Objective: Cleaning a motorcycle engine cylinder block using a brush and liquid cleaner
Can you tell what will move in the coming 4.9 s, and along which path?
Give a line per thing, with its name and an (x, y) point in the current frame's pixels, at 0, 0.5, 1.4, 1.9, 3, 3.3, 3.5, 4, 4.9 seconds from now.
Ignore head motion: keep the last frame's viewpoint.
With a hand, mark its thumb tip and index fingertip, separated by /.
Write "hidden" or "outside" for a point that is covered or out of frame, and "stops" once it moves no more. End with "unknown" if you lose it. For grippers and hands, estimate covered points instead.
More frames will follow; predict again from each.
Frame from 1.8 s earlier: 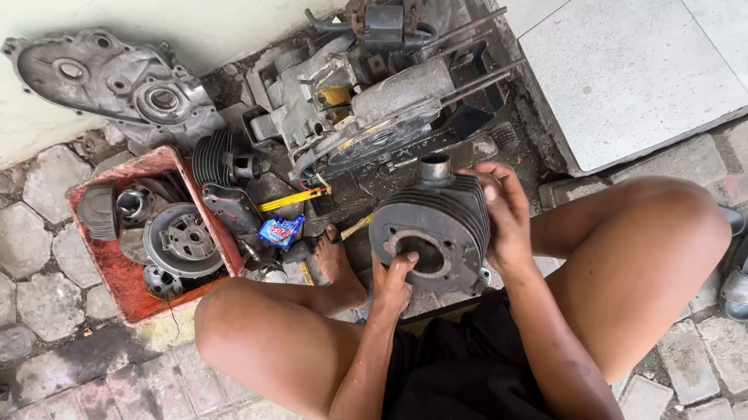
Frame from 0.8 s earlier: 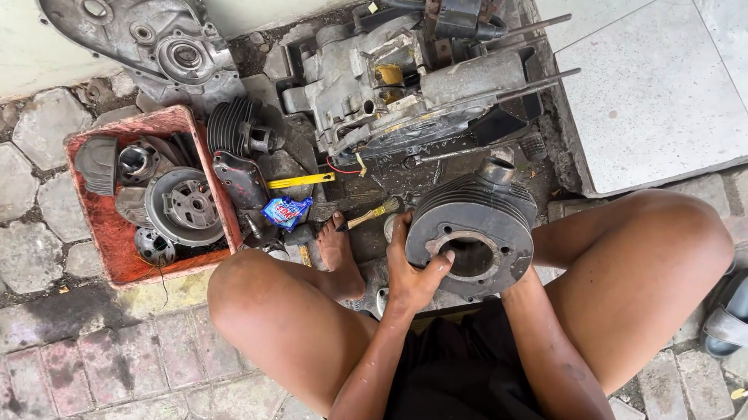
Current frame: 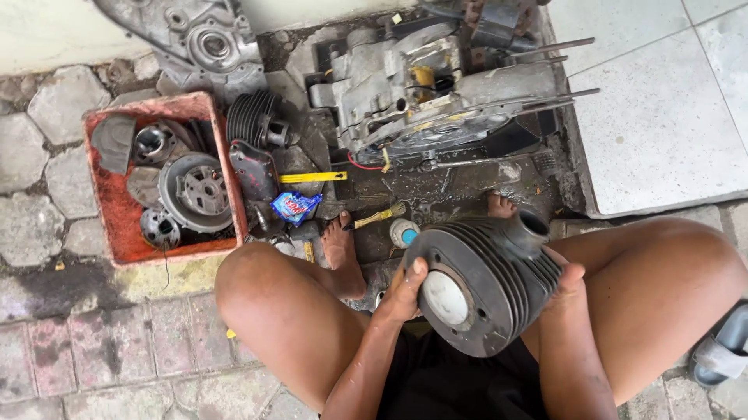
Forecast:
finned engine cylinder block: (483, 283) (481, 278) (493, 269) (492, 250) (483, 246) (499, 252) (502, 248) (514, 249) (506, 254)
silver metal piston: (445, 299) (440, 292) (461, 285) (474, 273) (473, 267) (487, 271) (489, 264) (504, 266) hidden
left hand: (433, 257)/(442, 234) (416, 249)/(442, 239) (442, 244)/(449, 235) (459, 263)/(454, 228) (436, 239)/(438, 226) (445, 244)/(456, 230) (448, 239)/(470, 227) (461, 242)/(459, 223) (510, 265)/(467, 226)
right hand: (582, 224)/(494, 204) (561, 213)/(492, 199) (562, 213)/(511, 205) (571, 217)/(526, 211) (551, 258)/(539, 210) (498, 356)/(583, 334) (485, 327)/(501, 260) (509, 281)/(565, 200) (508, 259)/(544, 225)

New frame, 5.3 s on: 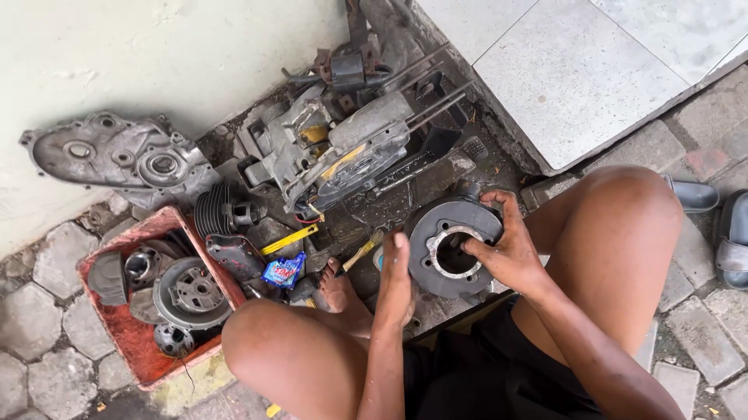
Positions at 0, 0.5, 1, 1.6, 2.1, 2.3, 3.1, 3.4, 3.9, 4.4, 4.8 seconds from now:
finned engine cylinder block: (455, 245) (484, 228) (468, 232) (453, 241) (443, 241) (437, 238) (436, 236) (443, 220) (371, 164) (381, 174) (392, 152)
left hand: (399, 236)/(393, 235) (398, 232)/(395, 231) (421, 243)/(422, 230) (404, 247)/(415, 250) (392, 259)/(405, 268) (388, 259)/(403, 268) (407, 242)/(416, 240) (407, 280)/(397, 257) (287, 189)/(261, 165) (322, 196)/(273, 160) (353, 162)/(272, 129)
right hand: (466, 244)/(484, 198) (508, 224)/(505, 217) (491, 216)/(498, 216) (485, 238)/(475, 214) (472, 227)/(461, 192) (477, 225)/(455, 201) (438, 215)/(450, 210) (514, 188)/(463, 193) (447, 95)/(389, 106) (483, 132)/(417, 113) (493, 105)/(434, 95)

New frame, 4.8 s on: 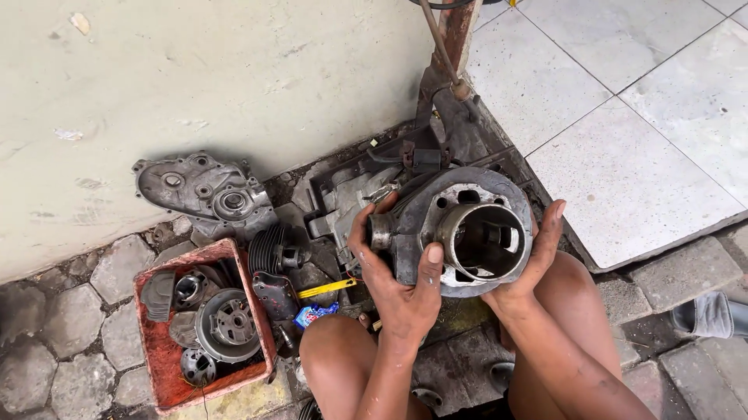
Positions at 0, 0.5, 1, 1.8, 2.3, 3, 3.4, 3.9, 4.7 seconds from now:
finned engine cylinder block: (460, 233) (444, 205) (433, 194) (428, 183) (436, 187) stops
wooden-handled paintbrush: (392, 313) (392, 313) (392, 313) (392, 313) (392, 313) (392, 313) (392, 313) (386, 312) (369, 304)
left hand: (438, 244)/(372, 204) (408, 201)/(368, 177) (398, 195)/(358, 162) (380, 189)/(355, 156) (391, 238)/(366, 210) (371, 283)/(354, 255) (353, 310)/(339, 292) (336, 307)/(318, 292) (324, 288)/(311, 282)
right hand: (560, 210)/(504, 190) (538, 173)/(489, 154) (524, 164)/(480, 131) (510, 152)/(471, 119) (497, 207)/(498, 172) (456, 263)/(479, 246) (390, 349)/(383, 331) (393, 316)/(389, 305) (375, 316)/(379, 309)

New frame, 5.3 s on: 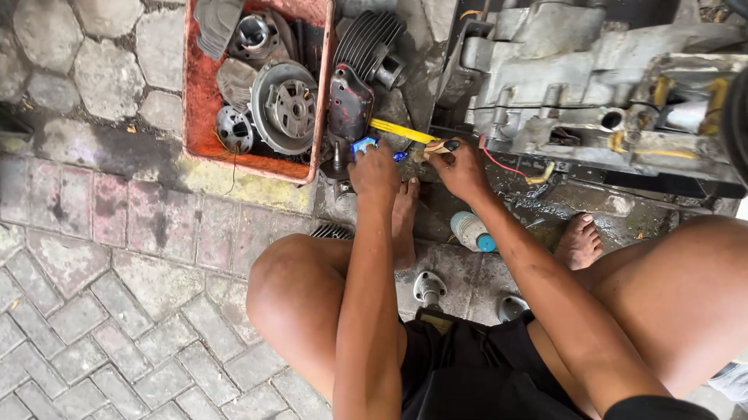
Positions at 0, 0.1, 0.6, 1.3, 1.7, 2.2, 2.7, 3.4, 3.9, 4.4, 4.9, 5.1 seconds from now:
wooden-handled paintbrush: (437, 147) (437, 148) (444, 148) (442, 156) (447, 155) (448, 159) (456, 196) outside outside outside outside outside
blue detergent sachet: (363, 147) (367, 151) (368, 164) (375, 161) (375, 162) (367, 155) (387, 161) stops
left hand: (390, 164)/(384, 151) (392, 166)/(392, 153) (395, 170)/(401, 166) (404, 170)/(405, 168) (404, 170)/(407, 167) (396, 159)/(396, 155) (379, 89)/(372, 85) outside outside outside outside outside
right hand: (427, 155)/(428, 147) (427, 153)/(427, 145) (433, 147)/(435, 142) (432, 159)/(434, 155) (438, 155)/(438, 155) (443, 155)/(442, 157) (465, 187)/(461, 196) outside outside outside outside outside

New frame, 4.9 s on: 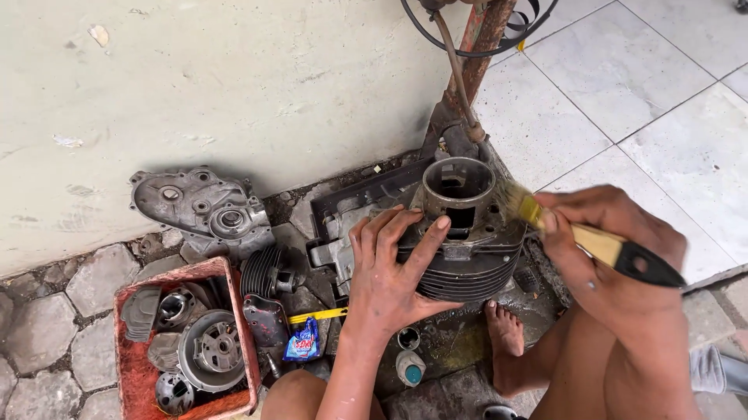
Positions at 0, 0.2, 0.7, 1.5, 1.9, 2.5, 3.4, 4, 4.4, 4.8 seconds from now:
wooden-handled paintbrush: (590, 238) (582, 221) (597, 244) (571, 189) (559, 165) (556, 134) (609, 197) (528, 274) (409, 167) (400, 169)
left hand: (474, 299)/(444, 220) (474, 298)/(444, 219) (471, 296)/(446, 221) (474, 289)/(441, 220) (475, 288)/(441, 218) (470, 290)/(436, 216) (473, 289)/(424, 221) (479, 315)/(370, 212) (480, 308)/(367, 195) (473, 305)/(373, 194)
right hand: (552, 222)/(556, 220) (543, 205)/(556, 205) (558, 231)/(557, 228) (537, 177)/(539, 182) (524, 165)/(522, 170) (522, 136)/(525, 148) (565, 195)/(564, 206) (492, 262)/(489, 260) (391, 170)/(416, 182) (364, 167)/(398, 185)

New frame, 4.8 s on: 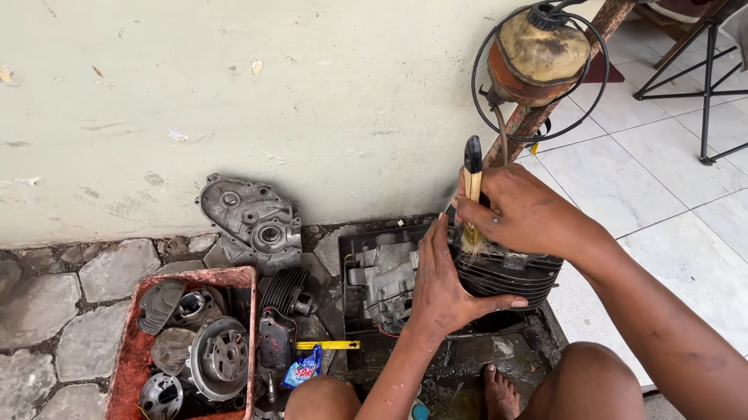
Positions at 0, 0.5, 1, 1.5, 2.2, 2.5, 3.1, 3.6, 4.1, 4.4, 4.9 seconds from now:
wooden-handled paintbrush: (472, 194) (467, 174) (481, 156) (441, 192) (429, 199) (501, 215) (555, 234) (601, 279) (585, 333) (549, 336) (533, 350)
left hand: (521, 302)/(444, 211) (521, 302)/(443, 213) (516, 307)/(442, 215) (516, 306)/(439, 211) (515, 305)/(443, 214) (516, 308)/(446, 213) (515, 300)/(470, 227) (515, 304)/(470, 228) (496, 302)/(462, 232) (500, 301)/(464, 232) (480, 294)/(463, 236)
right hand: (446, 187)/(466, 206) (450, 173)/(475, 179) (469, 164)/(489, 172) (433, 205)/(456, 207) (429, 213)/(447, 217) (492, 222)/(498, 235) (541, 229)/(546, 235) (569, 271)/(570, 268) (563, 334)/(546, 320) (542, 351)/(518, 322) (531, 355)/(507, 338)

